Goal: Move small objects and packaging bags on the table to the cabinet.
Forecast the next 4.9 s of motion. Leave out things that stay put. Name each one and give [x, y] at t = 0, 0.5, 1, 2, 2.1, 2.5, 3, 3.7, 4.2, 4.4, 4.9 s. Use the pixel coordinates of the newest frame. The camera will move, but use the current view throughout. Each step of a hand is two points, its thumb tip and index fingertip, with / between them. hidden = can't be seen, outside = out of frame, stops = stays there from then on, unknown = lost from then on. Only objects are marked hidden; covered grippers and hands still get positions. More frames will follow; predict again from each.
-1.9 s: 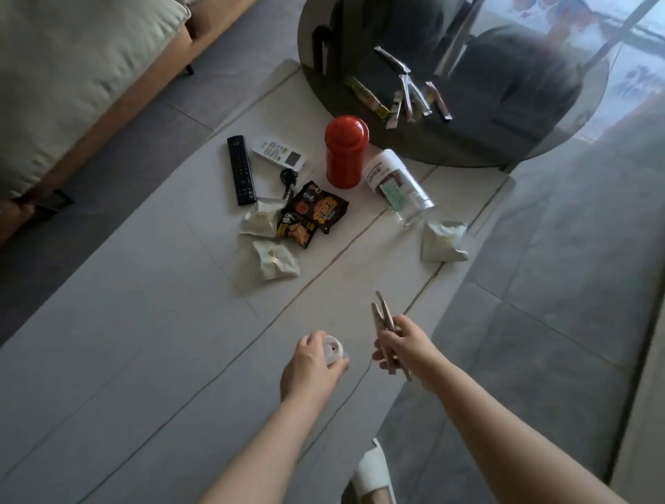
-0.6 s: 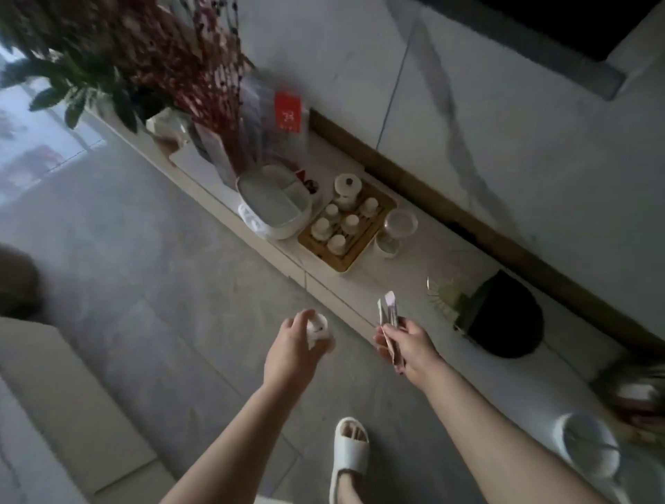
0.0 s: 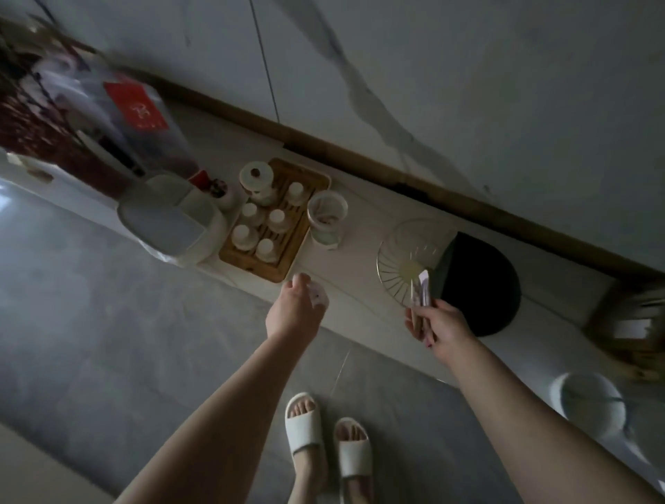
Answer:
small round white container: [316, 295] [328, 271] [370, 282] [369, 288] [369, 288] [369, 288] hidden hidden hidden hidden hidden
bunch of stick sachets: [422, 303] [455, 295] [458, 292] [457, 296] [457, 296] hidden hidden hidden hidden hidden hidden
left hand: [319, 301]/[307, 278] [327, 279]/[323, 257] [369, 291]/[367, 268] [338, 368]/[330, 347] [316, 385]/[309, 367] [190, 502]/[187, 488] outside outside outside outside outside
right hand: [412, 311]/[410, 299] [445, 302]/[452, 292] [459, 298]/[474, 289] [392, 338]/[386, 325] [359, 355]/[355, 338] [208, 469]/[214, 441] outside outside outside outside outside

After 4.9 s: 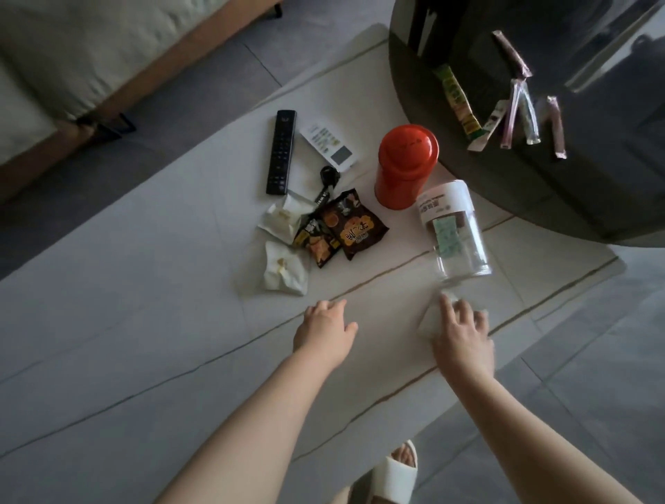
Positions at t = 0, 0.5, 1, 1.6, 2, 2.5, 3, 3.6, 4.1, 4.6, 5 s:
pale white pouch: [441, 315] [359, 298] [379, 331] [517, 414] outside hidden hidden hidden outside outside outside
pale white pouch: [285, 268] [290, 267] [310, 304] [425, 371] outside hidden hidden hidden outside outside outside
left hand: [351, 316]/[340, 294] [285, 273]/[265, 243] [304, 308]/[268, 265] [440, 359]/[401, 335] unknown
right hand: [445, 337]/[446, 289] [360, 310]/[357, 287] [372, 338]/[381, 325] [539, 468]/[577, 478] outside unknown

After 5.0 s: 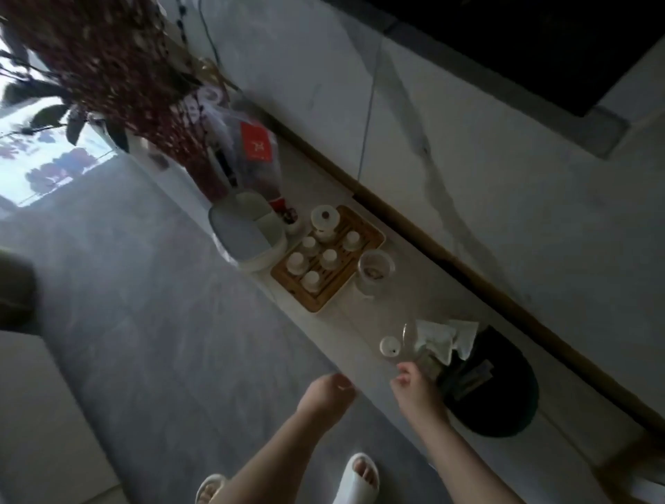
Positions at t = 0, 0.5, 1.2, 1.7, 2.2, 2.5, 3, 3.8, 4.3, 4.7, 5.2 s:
left hand: [352, 388]/[352, 387] [146, 433]/[150, 442] outside outside outside outside outside outside outside outside unknown
right hand: [396, 379]/[396, 366] [175, 404]/[189, 395] outside outside outside outside outside outside outside outside outside

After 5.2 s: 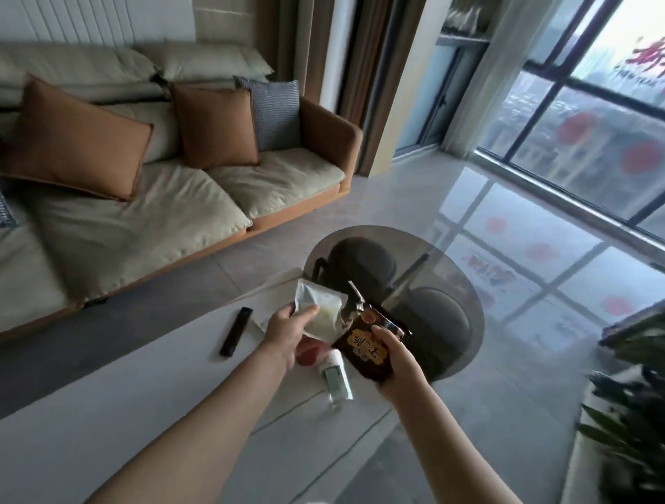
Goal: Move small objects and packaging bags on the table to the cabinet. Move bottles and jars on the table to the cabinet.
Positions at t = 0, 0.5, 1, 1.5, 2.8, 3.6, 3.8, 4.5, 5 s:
pale white pouch: [319, 310] [505, 393] outside hidden hidden hidden hidden hidden hidden
dark snack bags: [370, 344] [571, 478] hidden hidden hidden hidden hidden hidden hidden
left hand: [320, 307]/[316, 306] [494, 407]/[492, 382] outside unknown
right hand: [367, 332]/[367, 332] [583, 472]/[558, 460] unknown

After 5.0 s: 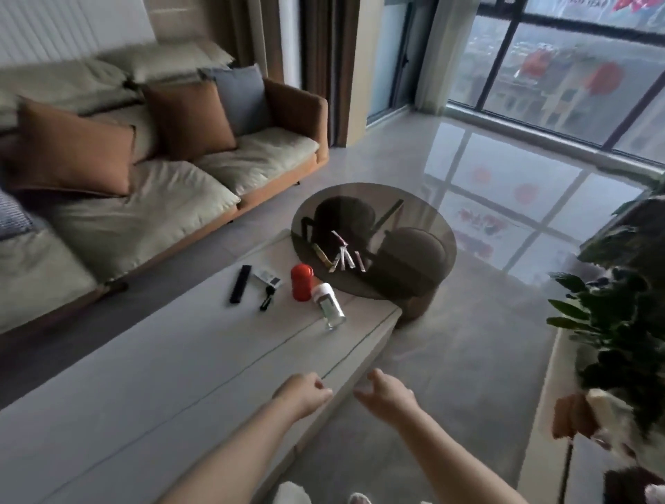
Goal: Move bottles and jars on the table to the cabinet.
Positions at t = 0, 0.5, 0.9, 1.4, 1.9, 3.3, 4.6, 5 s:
red canister: [302, 282] [302, 282] [302, 282] [301, 281] [301, 287] [432, 355] outside outside
clear jar with white label: [328, 304] [328, 304] [328, 304] [327, 301] [326, 314] [465, 388] outside outside
left hand: [332, 388]/[322, 385] [318, 360]/[310, 366] [304, 305]/[298, 310] [314, 276]/[303, 262] [309, 281]/[301, 262] [432, 368]/[457, 328] outside outside
right hand: [353, 387]/[367, 379] [339, 351]/[348, 342] [328, 305]/[338, 305] [325, 294]/[332, 289] [316, 308]/[328, 283] [483, 358]/[460, 376] outside outside

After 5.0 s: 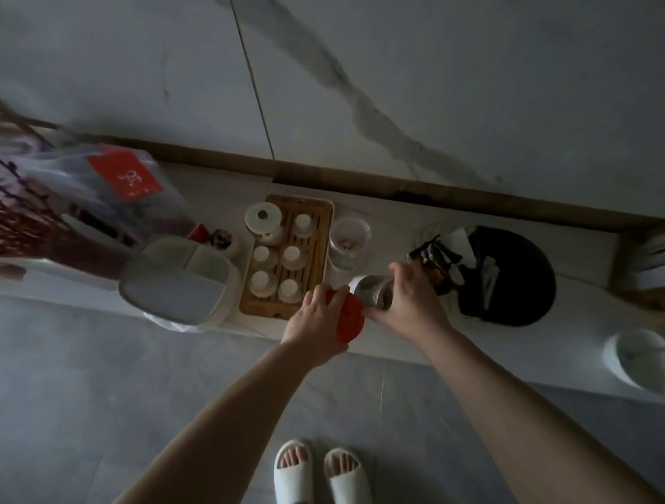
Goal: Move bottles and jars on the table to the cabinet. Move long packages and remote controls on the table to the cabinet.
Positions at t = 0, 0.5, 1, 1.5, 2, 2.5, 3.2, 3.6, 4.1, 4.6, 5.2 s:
red canister: [345, 317] [355, 304] [359, 297] [351, 306] [347, 310] [339, 315] [339, 315] hidden hidden hidden hidden
clear jar with white label: [375, 293] [384, 288] [392, 280] [380, 279] [378, 281] [383, 282] [383, 282] hidden hidden hidden hidden
left hand: [346, 343]/[345, 283] [353, 326]/[352, 269] [356, 324]/[356, 268] [349, 331]/[345, 279] [349, 338]/[341, 279] [310, 378]/[296, 346] outside unknown
right hand: [359, 308]/[392, 264] [364, 277]/[393, 260] [404, 270]/[411, 250] [384, 271]/[391, 247] [379, 288]/[386, 260] [335, 352]/[340, 320] outside unknown

